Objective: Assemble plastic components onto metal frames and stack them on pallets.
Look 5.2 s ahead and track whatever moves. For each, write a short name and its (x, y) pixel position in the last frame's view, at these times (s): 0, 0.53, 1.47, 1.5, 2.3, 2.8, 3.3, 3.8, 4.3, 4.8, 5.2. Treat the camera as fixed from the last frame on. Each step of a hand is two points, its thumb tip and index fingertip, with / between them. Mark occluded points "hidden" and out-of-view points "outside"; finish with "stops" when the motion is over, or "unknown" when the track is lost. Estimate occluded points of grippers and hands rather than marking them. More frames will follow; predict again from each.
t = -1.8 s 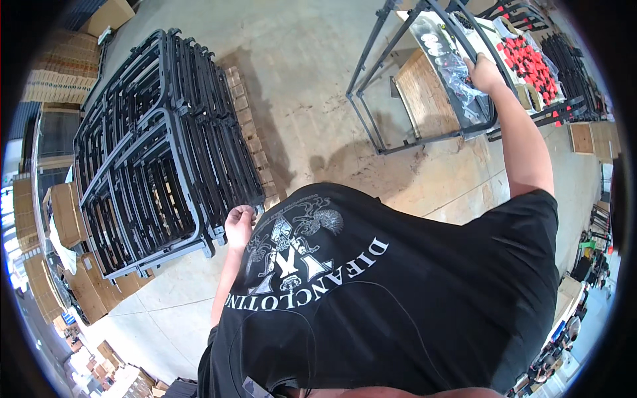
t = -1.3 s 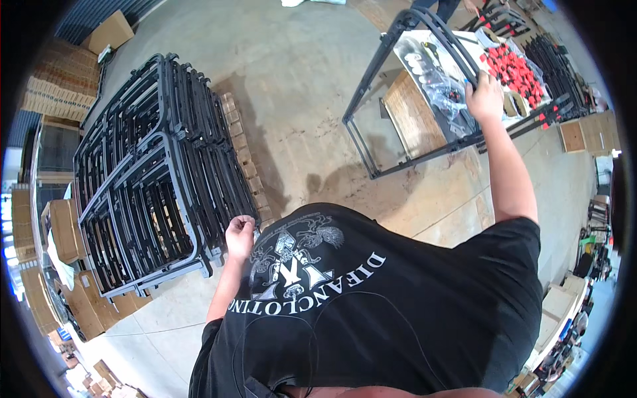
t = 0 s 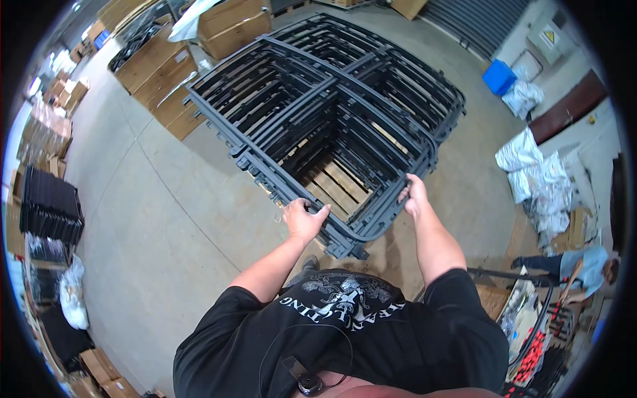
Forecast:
black metal tube frame: (309, 159) (329, 111) (518, 340) (517, 343) (483, 325) (494, 308) (493, 304) (491, 302) (495, 307) stops
left hand: (324, 207)/(306, 207) (317, 201)/(318, 199) (481, 335)/(482, 332) (481, 336)/(483, 334) (396, 275)/(395, 280) (400, 277)/(395, 280) (389, 281)/(388, 275) (401, 268)/(400, 267) (379, 228)/(370, 213) (376, 227)/(360, 222) (377, 229)/(357, 221)
right hand: (408, 172)/(410, 183) (436, 153)/(444, 157) outside outside (510, 341)/(511, 342) (524, 314)/(524, 316) (527, 310)/(530, 311) (534, 320)/(542, 320) (439, 315)/(438, 316) (474, 178)/(471, 183) (448, 115)/(445, 119)

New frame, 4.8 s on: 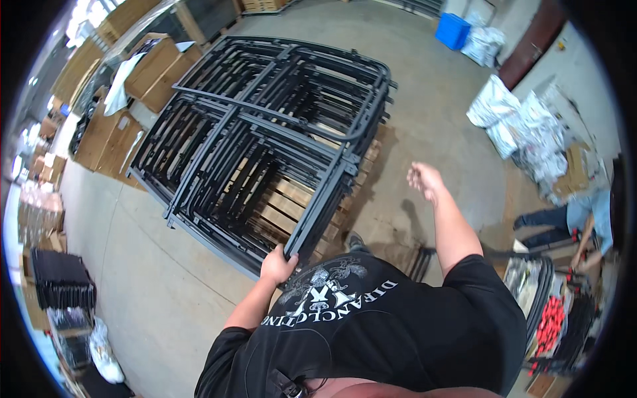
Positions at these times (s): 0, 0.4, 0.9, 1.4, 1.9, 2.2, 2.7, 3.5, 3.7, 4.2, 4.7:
black metal tube frame: (287, 85) (289, 93) (295, 71) (275, 54) (270, 116) (343, 134) (477, 256) (488, 357) (463, 332) (458, 315) (477, 296)
left hand: (296, 256)/(283, 252) (298, 256)/(280, 252) (294, 260)/(277, 259) (297, 256)/(282, 255) (282, 260)/(275, 250) (255, 220)/(278, 219) (388, 277)/(391, 279) (432, 322)/(425, 328) (389, 299)/(386, 304) (365, 287)/(363, 287) (382, 273)/(381, 273)
right hand: (412, 164)/(410, 171) (371, 97)/(371, 103) (376, 55)/(374, 66) (319, 71)/(331, 71) (324, 209)/(341, 208) (386, 327)/(409, 327) outside outside (479, 383)/(485, 380) (492, 333)/(497, 333) (513, 305)/(514, 309)

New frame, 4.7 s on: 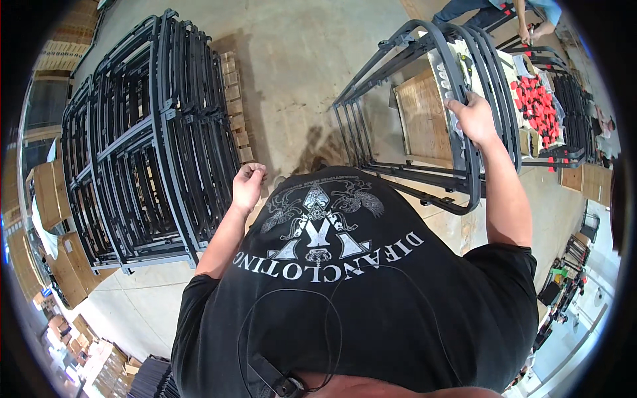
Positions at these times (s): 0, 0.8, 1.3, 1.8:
left hand: (261, 169)/(264, 169) (223, 202)/(219, 199) (170, 247)/(176, 251) (141, 257)/(148, 262)
right hand: (449, 103)/(457, 108) (400, 139)/(403, 127) (274, 188)/(276, 172) (213, 181)/(219, 172)

